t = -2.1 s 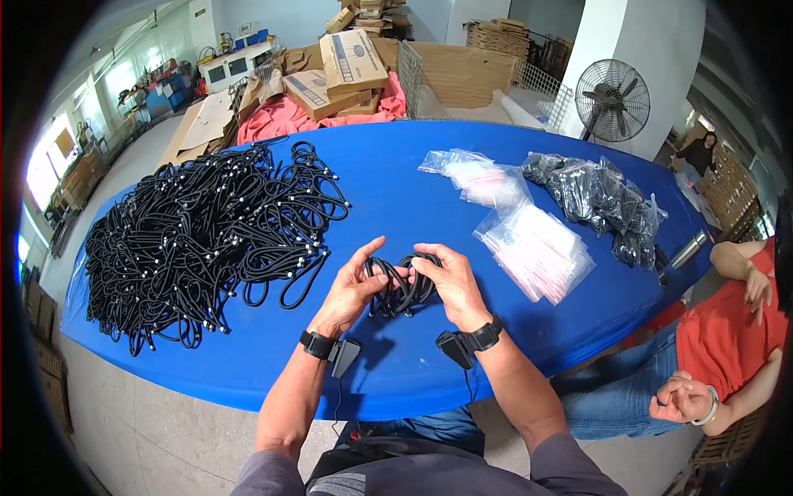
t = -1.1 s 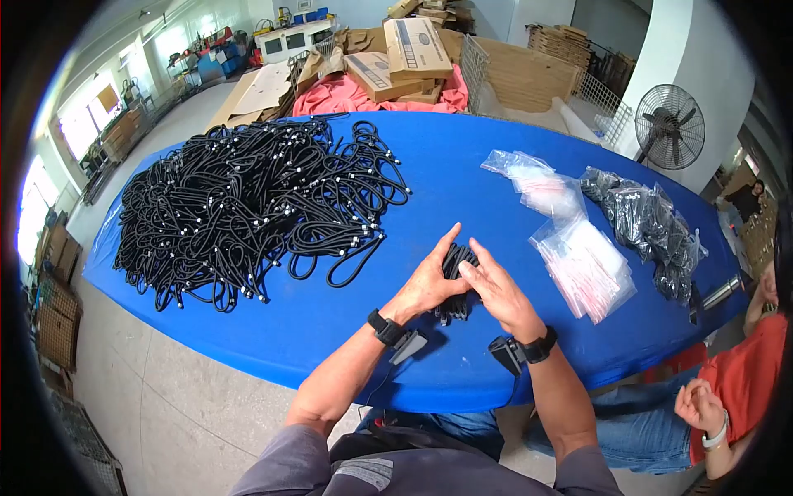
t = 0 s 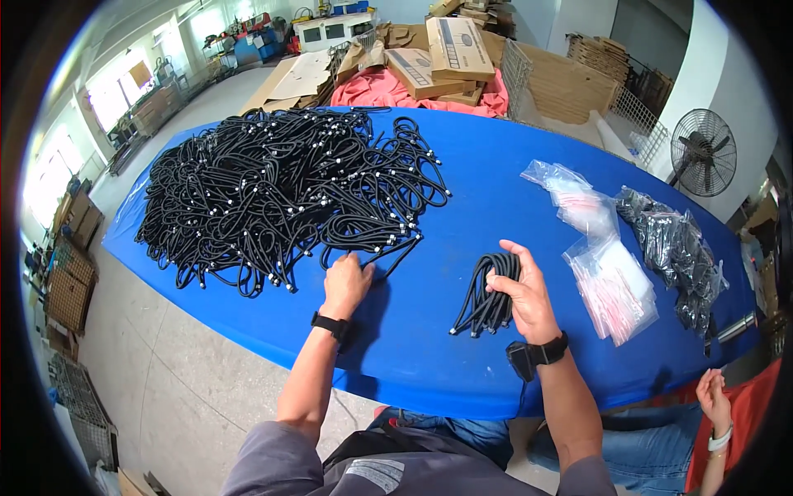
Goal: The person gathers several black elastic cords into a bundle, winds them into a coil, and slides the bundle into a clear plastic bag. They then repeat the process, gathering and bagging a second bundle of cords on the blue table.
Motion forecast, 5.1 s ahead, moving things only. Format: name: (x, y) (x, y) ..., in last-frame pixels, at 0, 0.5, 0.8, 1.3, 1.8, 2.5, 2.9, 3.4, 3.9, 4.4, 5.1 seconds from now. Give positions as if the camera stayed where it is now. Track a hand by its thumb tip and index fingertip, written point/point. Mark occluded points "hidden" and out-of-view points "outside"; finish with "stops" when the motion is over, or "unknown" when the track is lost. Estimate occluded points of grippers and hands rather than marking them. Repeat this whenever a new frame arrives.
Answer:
bundle of black elastic cords: (488, 294) (487, 296) (490, 296) (494, 296) (506, 293) (504, 302) (505, 302) (494, 301) stops
small bunch of black elastic cords: (365, 232) (368, 235) (360, 235) (374, 225) (470, 299) (474, 298) (472, 299) (468, 304) stops
left hand: (375, 265)/(363, 254) (352, 246)/(354, 238) (335, 232)/(334, 224) (355, 220)/(356, 210) (462, 272)/(483, 263) (487, 285)/(493, 256) (486, 288)/(487, 269) (484, 289)/(484, 276) (478, 284)/(478, 274) (477, 289)/(480, 276) (478, 295)/(480, 277)

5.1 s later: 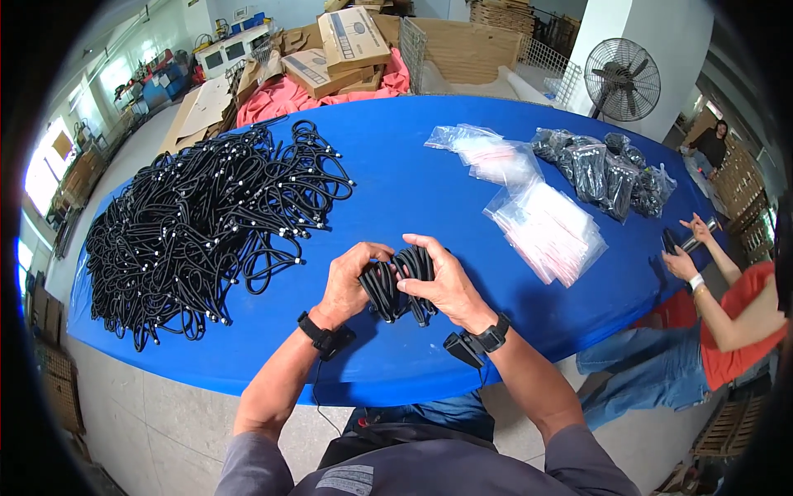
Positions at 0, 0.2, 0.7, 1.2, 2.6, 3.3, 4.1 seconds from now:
bundle of black elastic cords: (405, 284) (408, 281) (400, 286) (403, 286) (397, 273) (400, 290) (413, 243)
left hand: (393, 278)/(389, 259) (391, 275)/(389, 258) (392, 271)/(394, 252) (401, 273)/(398, 252) (394, 266)/(393, 232) (403, 277)/(412, 240) (413, 250)/(401, 212)
right hand: (401, 283)/(403, 240) (410, 271)/(413, 235) (398, 275)/(407, 238) (395, 270)/(410, 237) (381, 288)/(392, 235) (401, 297)/(388, 248) (422, 244)/(430, 204)

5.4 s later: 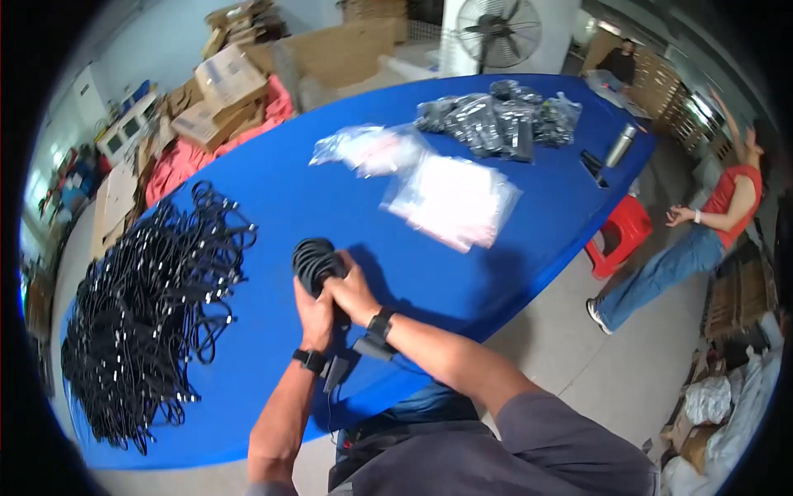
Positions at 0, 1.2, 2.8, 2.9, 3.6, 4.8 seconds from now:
bundle of black elastic cords: (321, 273) (294, 275) (303, 288) stops
left hand: (329, 284)/(313, 265) (297, 281)/(301, 275) (303, 278)/(311, 273) stops
right hand: (326, 278)/(324, 262) (292, 289)/(303, 276) (462, 178)/(461, 169) (461, 178)/(461, 169) (458, 205)/(464, 192) (464, 204)/(471, 202)

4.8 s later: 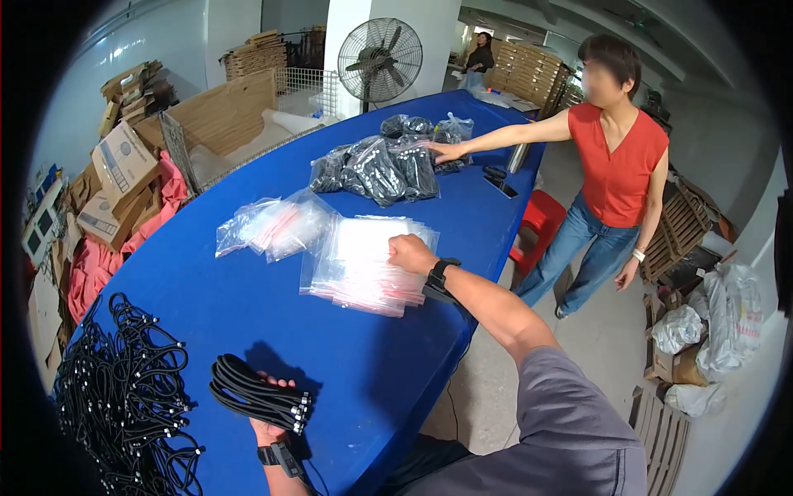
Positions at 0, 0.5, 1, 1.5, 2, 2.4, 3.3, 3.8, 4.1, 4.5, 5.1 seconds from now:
bundle of black elastic cords: (256, 393) (259, 394) (258, 393) (258, 393) (255, 395) (259, 391) (255, 392) (257, 390) (263, 388) (259, 387) (205, 434)
clear plastic zip bag: hidden hidden hidden hidden hidden hidden hidden (369, 260) (390, 235) (368, 220) (270, 362)
left hand: (255, 383)/(262, 373) (254, 383)/(263, 375) (256, 383)/(264, 375) (255, 384)/(263, 376) (254, 384)/(261, 375) (255, 381)/(262, 373) (254, 380)/(262, 373) (254, 380)/(263, 373) (256, 377)/(267, 370) (248, 376)/(258, 370) (193, 421)/(203, 415)
right hand: (385, 261)/(392, 257) (379, 246)/(387, 251) (392, 228)/(395, 229) (395, 239)/(400, 231) (390, 257)/(394, 252) (390, 234)/(396, 232) (386, 226)/(404, 230) (377, 240)/(388, 238) (384, 212)/(394, 216) (368, 198)/(379, 204) (289, 403)/(288, 398)

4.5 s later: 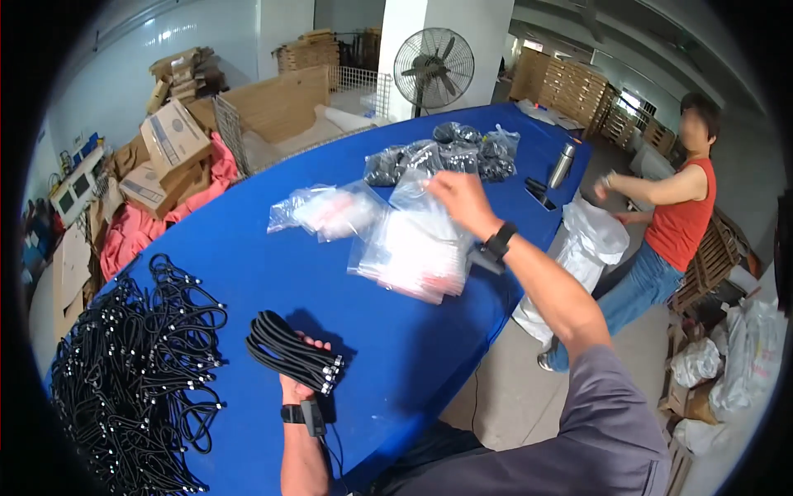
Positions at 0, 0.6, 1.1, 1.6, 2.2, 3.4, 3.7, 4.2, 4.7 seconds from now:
bundle of black elastic cords: (292, 352) (231, 388) (280, 371) (298, 353) (299, 380) (297, 365) (373, 333) (386, 359) (359, 387)
clear plastic zip bag: (419, 208) (307, 330) (313, 330) (313, 330) (313, 330) (313, 330) (313, 330) (292, 336) (279, 383)
left hand: (284, 341)/(295, 335) (221, 375)/(233, 369) (275, 367)/(283, 362) (298, 356)/(295, 345) (281, 362)/(277, 343) (286, 351)/(272, 328) (305, 363)/(295, 332) (299, 372)/(296, 370) (317, 390)/(319, 400)
right hand: (422, 188)/(430, 195) (319, 371)/(318, 367) (324, 368)/(316, 340) (298, 365)/(314, 350) (308, 386)/(314, 362) (313, 371)/(313, 347) (373, 336)/(358, 334) (393, 358)/(380, 358) (362, 385)/(338, 378)

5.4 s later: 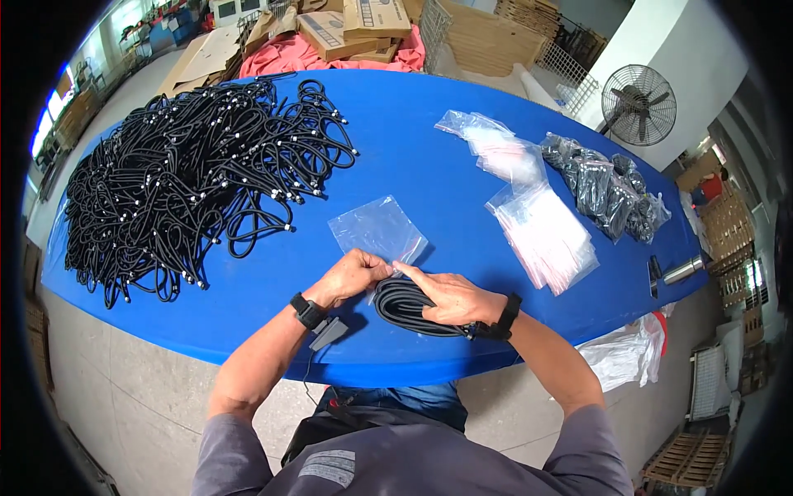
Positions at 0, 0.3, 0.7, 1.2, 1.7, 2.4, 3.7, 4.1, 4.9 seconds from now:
bundle of black elastic cords: (419, 308) (418, 308) (417, 310) (426, 307) (425, 294) (426, 304) (389, 291) (392, 288) (398, 286)
clear plastic zip bag: (378, 236) (381, 236) (385, 239) (389, 236) (382, 233) (402, 221) (359, 214) (373, 211) (396, 199)
left hand: (393, 270)/(388, 281) (389, 267)/(388, 278) (384, 265)/(385, 271) (367, 259)/(385, 245) (384, 282)/(399, 258) (384, 290)/(413, 261) (367, 271)/(370, 239) (373, 268)/(370, 244) (360, 260)/(357, 258)
right hand: (428, 309)/(402, 264) (428, 308)/(405, 272) (426, 311)/(421, 283) (432, 305)/(430, 282) (432, 293)/(419, 270) (419, 293)/(432, 280) (386, 288)/(386, 244) (389, 285)/(393, 249) (394, 279)/(392, 252)

